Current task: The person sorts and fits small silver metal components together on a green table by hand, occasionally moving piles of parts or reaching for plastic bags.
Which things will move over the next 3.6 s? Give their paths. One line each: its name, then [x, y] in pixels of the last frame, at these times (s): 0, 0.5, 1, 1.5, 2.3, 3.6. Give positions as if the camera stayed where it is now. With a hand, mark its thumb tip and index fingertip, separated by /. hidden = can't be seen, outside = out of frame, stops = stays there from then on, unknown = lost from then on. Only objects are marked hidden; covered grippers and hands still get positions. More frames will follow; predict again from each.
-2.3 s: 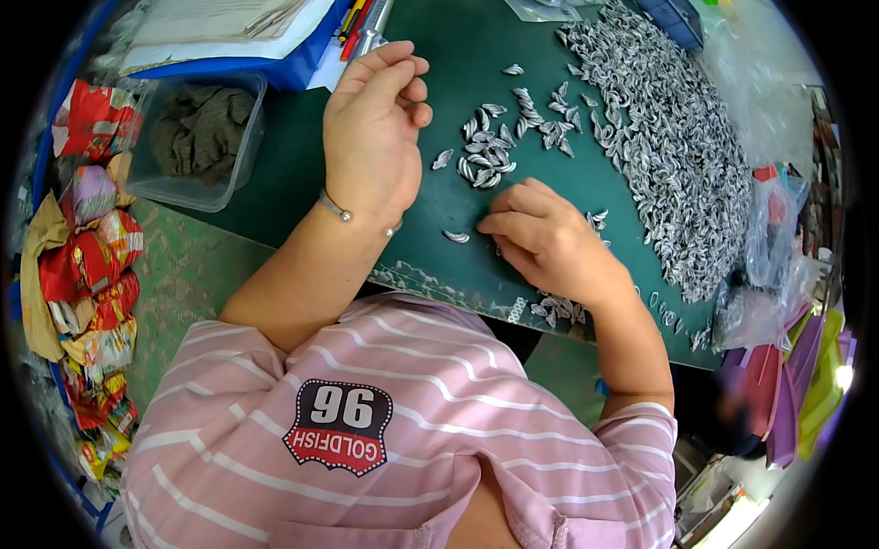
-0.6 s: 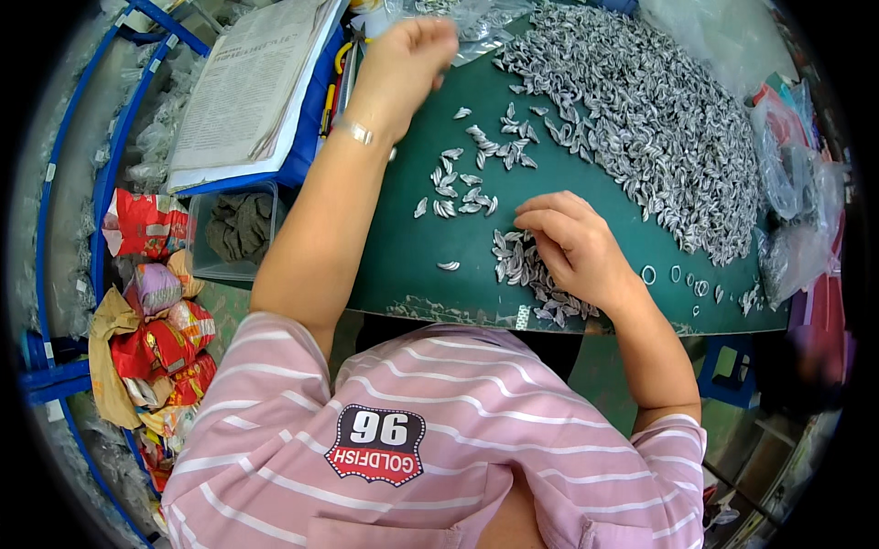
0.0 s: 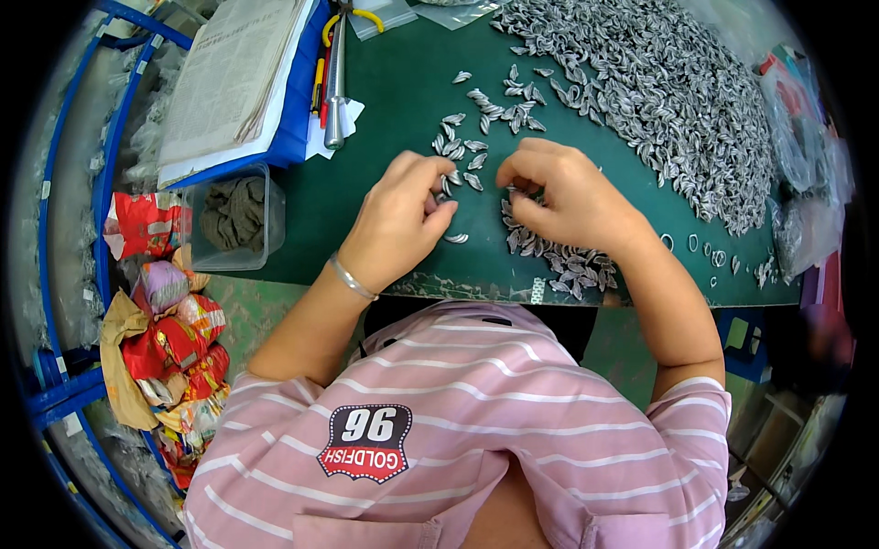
left hand: [451, 206]/[448, 186] [453, 206]/[455, 197] [449, 189]/[443, 178] [451, 134]/[456, 110] [493, 120]/[495, 106] [496, 147]/[495, 131]
right hand: [520, 195]/[511, 181] [510, 202]/[497, 189] [499, 179]/[492, 163] [497, 136]/[488, 129] [537, 134]/[519, 123] [536, 147]/[526, 120]

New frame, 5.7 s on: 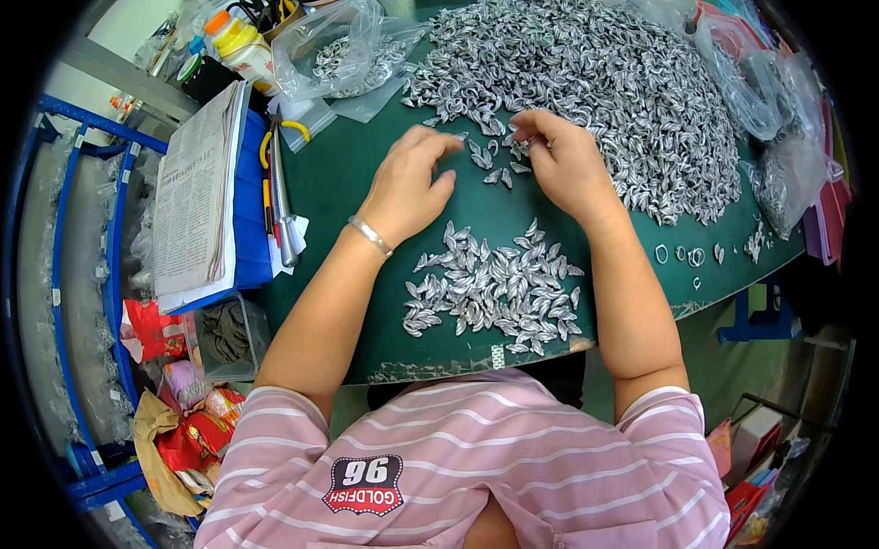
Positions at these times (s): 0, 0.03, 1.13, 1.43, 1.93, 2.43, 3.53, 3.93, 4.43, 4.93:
silver leaf-shaped part: hidden hidden hidden hidden hidden [505, 221] [469, 259] [469, 256] [469, 260] [475, 264]
left hand: [447, 180]/[459, 159] [450, 171]/[461, 150] [488, 235]/[485, 229] [476, 260]/[474, 254] [440, 268]/[444, 260] [435, 259]/[435, 252] [459, 262]/[466, 246] [454, 258]/[464, 245] [455, 262]/[460, 251] [460, 271]/[464, 259]
right hand: [535, 143]/[515, 122] [531, 145]/[510, 124] [564, 227]/[541, 215] [563, 263]/[545, 248] [523, 240]/[525, 237] [521, 229]/[519, 227] [478, 263]/[472, 252] [479, 263]/[474, 255] [478, 265]/[480, 257] [484, 267]/[478, 249]

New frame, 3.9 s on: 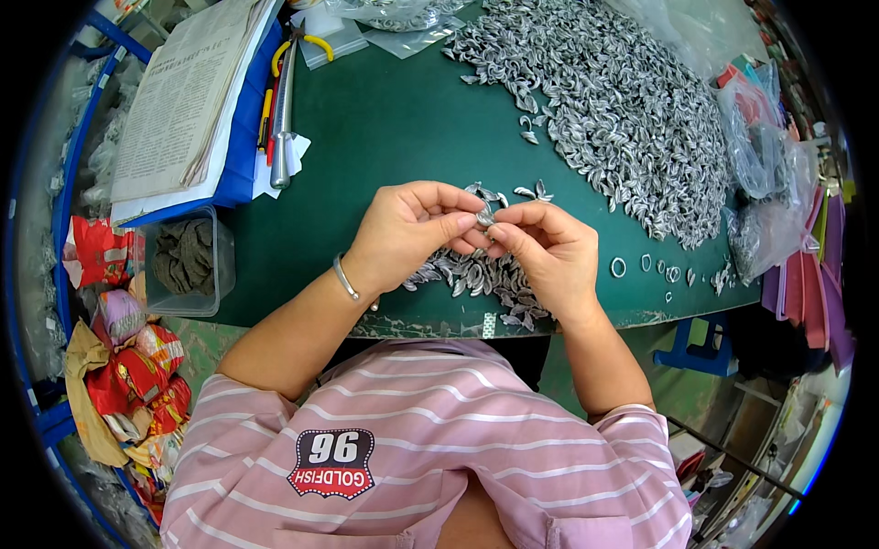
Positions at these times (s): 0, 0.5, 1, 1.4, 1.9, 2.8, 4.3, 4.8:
silver leaf-shaped part: [486, 217] [486, 221] [490, 226] [553, 270] [541, 288] [511, 304] hidden hidden
left hand: [470, 215]/[480, 206] [471, 220]/[476, 210] [474, 230]/[478, 219] [451, 245]/[457, 233] [458, 266]/[462, 261] [490, 306]/[495, 295] [409, 244]/[411, 219] [411, 245]/[410, 222]
right hand: [496, 227]/[492, 217] [494, 228]/[500, 220] [498, 232]/[498, 212] [546, 281]/[553, 262] [539, 300]/[544, 283] [509, 309]/[520, 297] [821, 249]/[822, 247] [781, 250]/[788, 247]

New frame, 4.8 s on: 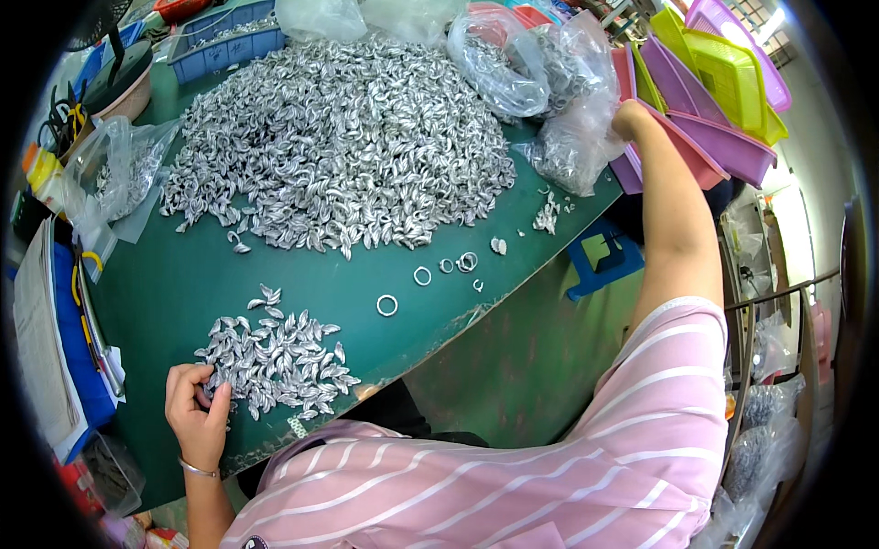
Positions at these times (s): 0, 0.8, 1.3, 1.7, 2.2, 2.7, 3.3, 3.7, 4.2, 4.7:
small batch of silver leaf-shaped parts: [275, 361] [275, 361] [275, 361] [260, 327] [252, 316] [257, 308] [252, 333] [252, 333] [241, 346] [314, 218]
left hand: [221, 388]/[208, 373] [221, 375]/[215, 369] [244, 405]/[184, 355] [251, 346]/[226, 305] [213, 317]/[226, 291] [207, 329]/[215, 304] [211, 334]/[213, 305] [155, 335]/[158, 302] [148, 341]/[152, 311] [153, 344]/[159, 316]
right hand: [612, 133]/[619, 125] [625, 83]/[624, 72] [358, 419]/[332, 311] [273, 386]/[232, 325] [255, 349]/[226, 333] [262, 245]/[256, 245] [511, 41]/[510, 29] [314, 317]/[259, 243] [237, 371]/[228, 363] [280, 203]/[282, 199]

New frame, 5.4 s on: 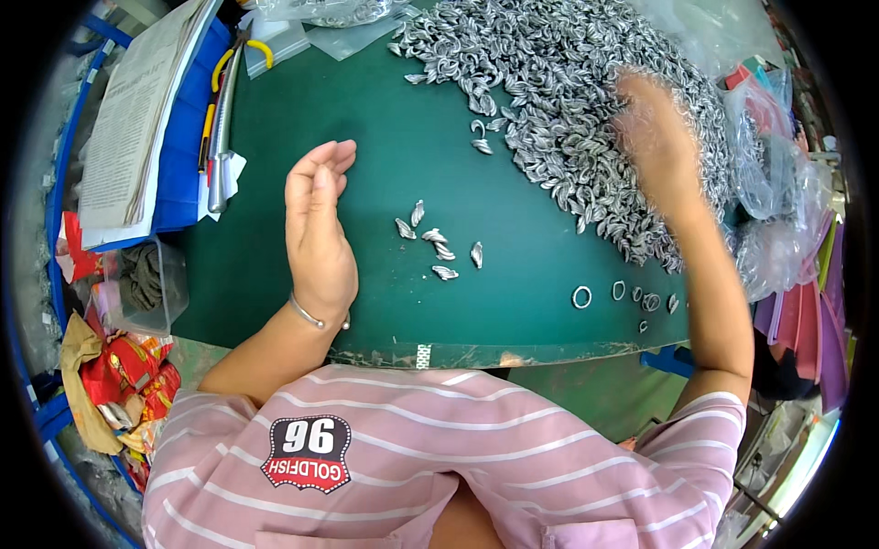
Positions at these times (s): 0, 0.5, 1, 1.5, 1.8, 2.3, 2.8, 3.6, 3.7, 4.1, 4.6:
handful of curved silver leaf parts: hidden hidden hidden [482, 44] [475, 65] [446, 168] [445, 167] [408, 240] [407, 245] [391, 278] [391, 278]
left hand: [315, 169]/[337, 140] [310, 167]/[334, 141] [317, 167]/[339, 146] [455, 5]/outside [457, 8]/[452, 6] [447, 188]/[433, 116] [428, 149]/[429, 101] [375, 215]/[393, 171] [368, 230]/[384, 195] [354, 263]/[350, 254] [346, 259]/[345, 253]
right hand: [631, 126]/[629, 85] [446, 259]/[476, 260] [768, 120]/[770, 126] [519, 53]/[521, 22] [468, 17]/[480, 2] [439, 185]/[450, 120] [444, 151]/[464, 96] [459, 272]/[477, 219] [445, 269]/[454, 226] [414, 233]/[409, 223] [430, 226]/[418, 217]

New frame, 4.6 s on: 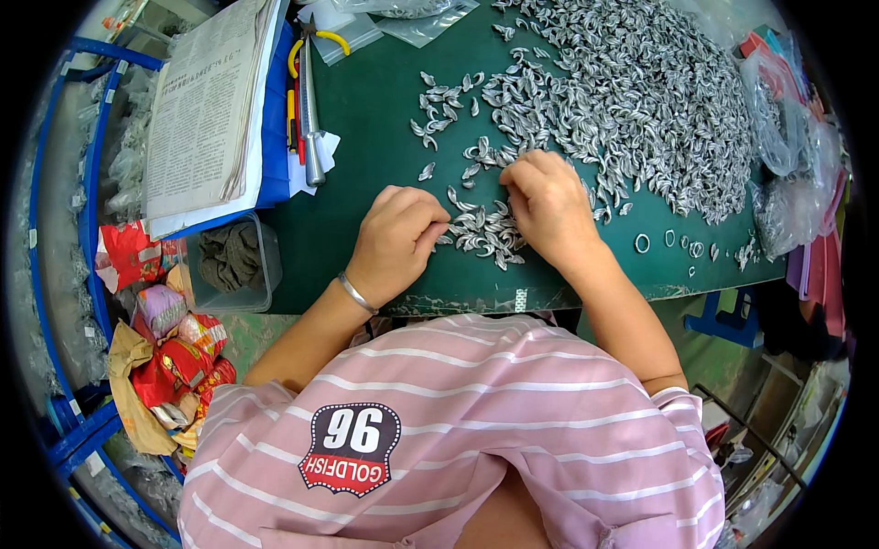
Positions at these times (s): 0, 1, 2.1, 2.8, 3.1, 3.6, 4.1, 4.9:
left hand: [441, 224]/[442, 218] [459, 243]/[462, 234] outside [470, 249]/[473, 245] [470, 244]/[482, 237] [465, 230]/[475, 218] [469, 250]/[469, 241] [514, 211]/[518, 203]
right hand: [512, 190]/[503, 182] [520, 278]/[511, 264] [536, 265]/[531, 257] [536, 268]/[525, 261] [556, 252]/[551, 251] [540, 251]/[547, 247] [575, 242]/[572, 238] [553, 239]/[551, 229]

